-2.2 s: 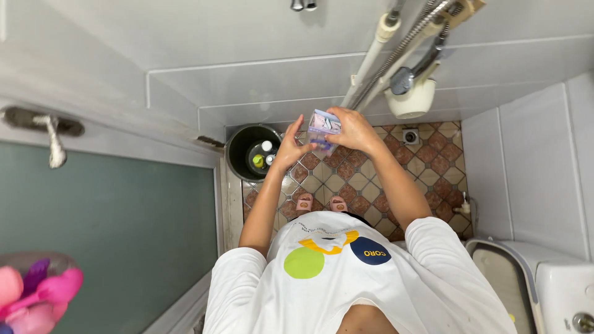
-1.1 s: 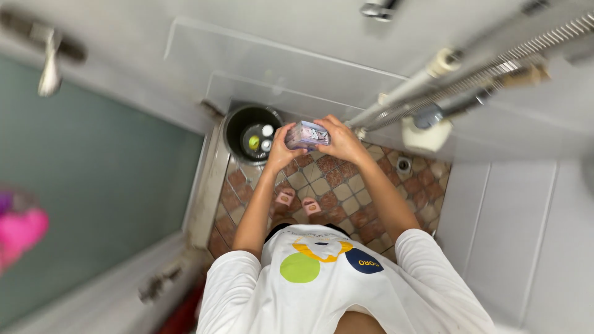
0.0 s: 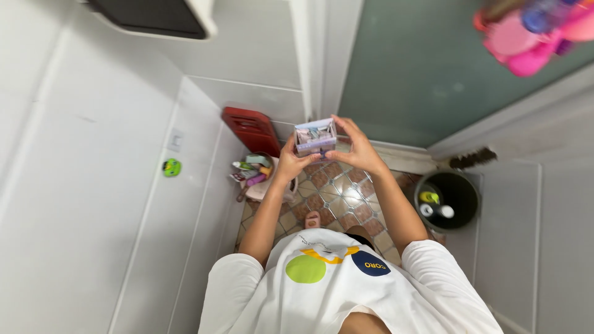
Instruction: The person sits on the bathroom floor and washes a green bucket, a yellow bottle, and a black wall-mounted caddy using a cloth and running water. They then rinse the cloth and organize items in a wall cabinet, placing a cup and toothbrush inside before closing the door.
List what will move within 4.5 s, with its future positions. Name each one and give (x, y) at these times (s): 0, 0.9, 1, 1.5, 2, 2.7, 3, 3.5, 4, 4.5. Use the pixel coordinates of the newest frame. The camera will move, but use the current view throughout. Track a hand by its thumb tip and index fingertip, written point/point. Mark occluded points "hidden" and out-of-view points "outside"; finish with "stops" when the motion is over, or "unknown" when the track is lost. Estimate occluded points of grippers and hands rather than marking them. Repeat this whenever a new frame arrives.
purple bear mouthwash box: (316, 138) (259, 149) (254, 151) (151, 78) hidden hidden hidden hidden hidden hidden
left hand: (319, 156)/(307, 130) (263, 170)/(251, 152) (257, 172)/(245, 154) (169, 118)/(138, 85) unknown
right hand: (327, 155)/(331, 116) (274, 161)/(265, 133) (267, 163)/(258, 135) (197, 96)/(192, 62) unknown

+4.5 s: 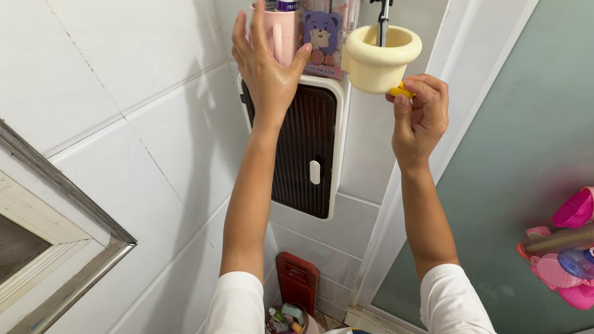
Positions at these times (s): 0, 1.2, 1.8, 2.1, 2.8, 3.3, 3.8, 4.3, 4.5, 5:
purple bear mouthwash box: (325, 33) (308, 81) (308, 81) (308, 81) (308, 81) (308, 81) (308, 81) (308, 81) (308, 81) hidden
cream cup with yellow legs: (381, 58) (317, 46) (312, 43) (313, 48) (352, 155) (331, 182) (307, 197) (308, 189) (313, 195) (310, 201)
black and silver razor: (383, 22) (304, 22) (299, 21) (300, 26) (330, 123) (308, 160) (294, 176) (304, 168) (309, 180) (302, 185)
dark brown ribbed cabinet door: (299, 150) (299, 150) (299, 150) (299, 150) (284, 147) (249, 163) (219, 158) stops
left hand: (309, 47)/(261, 4) (294, 60)/(279, 39) (287, 55)/(273, 30) (288, 76)/(265, 54) (307, 186)/(300, 174) (247, 204)/(248, 195) (283, 221)/(282, 217) (289, 183)/(290, 172) (289, 178)/(288, 170) (307, 179)/(307, 174)
right hand: (400, 91)/(404, 83) (340, 82)/(344, 67) (338, 72)/(340, 60) (341, 76)/(344, 68) (376, 181)/(380, 175) (357, 204)/(360, 199) (320, 223)/(325, 217) (310, 218)/(317, 213) (315, 228)/(322, 222) (314, 233)/(321, 228)

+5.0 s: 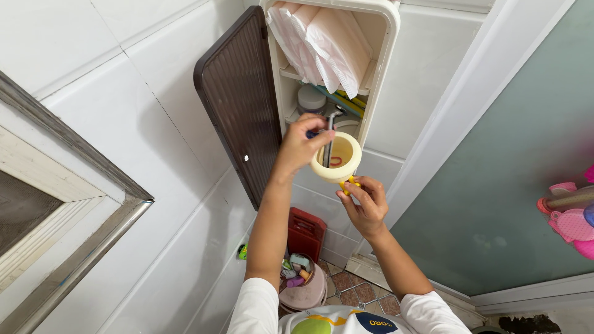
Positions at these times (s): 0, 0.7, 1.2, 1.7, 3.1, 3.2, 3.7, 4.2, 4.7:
cream cup with yellow legs: (336, 158) (347, 165) (352, 166) (351, 165) (336, 131) (337, 131) (336, 120) (340, 104) (340, 107)
black and silver razor: (329, 139) (307, 115) (322, 107) (323, 104) (311, 112) (312, 112) (308, 111) (301, 112) (309, 115)
left hand: (332, 133)/(332, 128) (302, 106)/(300, 113) (324, 106)/(316, 111) (323, 100)/(308, 110) (316, 119)/(308, 97) (318, 119)/(306, 103) (319, 122)/(304, 102) (320, 124)/(315, 106) (308, 121)/(299, 105)
right hand: (338, 191)/(347, 185) (347, 196)/(358, 191) (355, 195)/(365, 193) (356, 193)/(365, 190) (328, 163)/(336, 158) (327, 162)/(333, 158) (332, 159)/(326, 139) (324, 136)/(318, 118) (331, 133)/(334, 134)

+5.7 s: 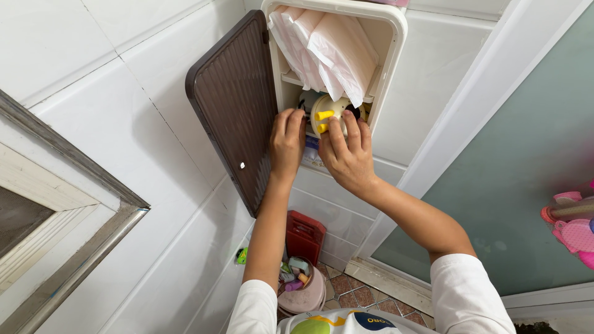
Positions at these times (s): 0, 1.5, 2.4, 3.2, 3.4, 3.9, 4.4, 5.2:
dark brown ribbed cabinet door: (235, 111) (235, 111) (235, 111) (235, 111) (235, 111) (235, 111) (257, 104) (320, 95)
left hand: (302, 119)/(302, 109) (301, 120)/(305, 103) (305, 121)/(303, 103) (302, 126)/(301, 112) (301, 128)/(299, 117) (294, 147)/(293, 140) (279, 179)/(259, 165) (335, 165)/(323, 140)
right hand: (325, 136)/(329, 131) (324, 128)/(323, 105) (328, 131)/(321, 115) (320, 134)/(320, 123) (321, 136)/(319, 124) (319, 138)/(316, 124) (326, 136)/(320, 120) (362, 150)/(360, 151)

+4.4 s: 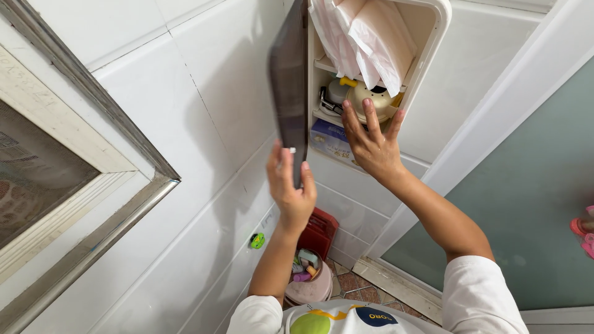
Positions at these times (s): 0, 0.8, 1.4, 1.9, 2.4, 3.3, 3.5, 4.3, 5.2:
dark brown ribbed cabinet door: (290, 88) (348, 86) (346, 81) (348, 80) (348, 80) (347, 81) (348, 80) (343, 84) (346, 96)
left hand: (303, 164)/(286, 148) (359, 156)/(348, 131) (367, 154)/(365, 134) (370, 151)/(367, 130) (369, 152)/(366, 130) (373, 158)/(363, 136) (375, 158)/(363, 135) (383, 166)/(352, 140) (383, 176)/(360, 151)
right hand: (351, 127)/(347, 110) (387, 143)/(385, 144) (384, 131)/(400, 116) (390, 119)/(397, 121) (388, 123)/(399, 116) (397, 96)/(407, 91) (398, 92)/(407, 95) (389, 137)/(405, 118) (374, 166)/(409, 143)

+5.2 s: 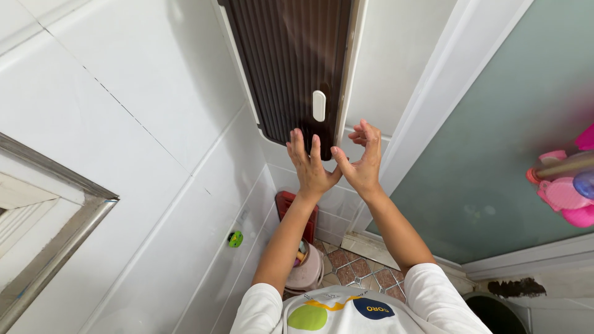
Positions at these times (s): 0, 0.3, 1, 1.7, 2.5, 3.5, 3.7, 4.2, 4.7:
left hand: (344, 156)/(315, 135) (348, 177)/(324, 155) (499, 298)/(518, 272) outside outside outside unknown
right hand: (333, 148)/(362, 120) (358, 170)/(387, 149) outside outside outside outside outside outside outside

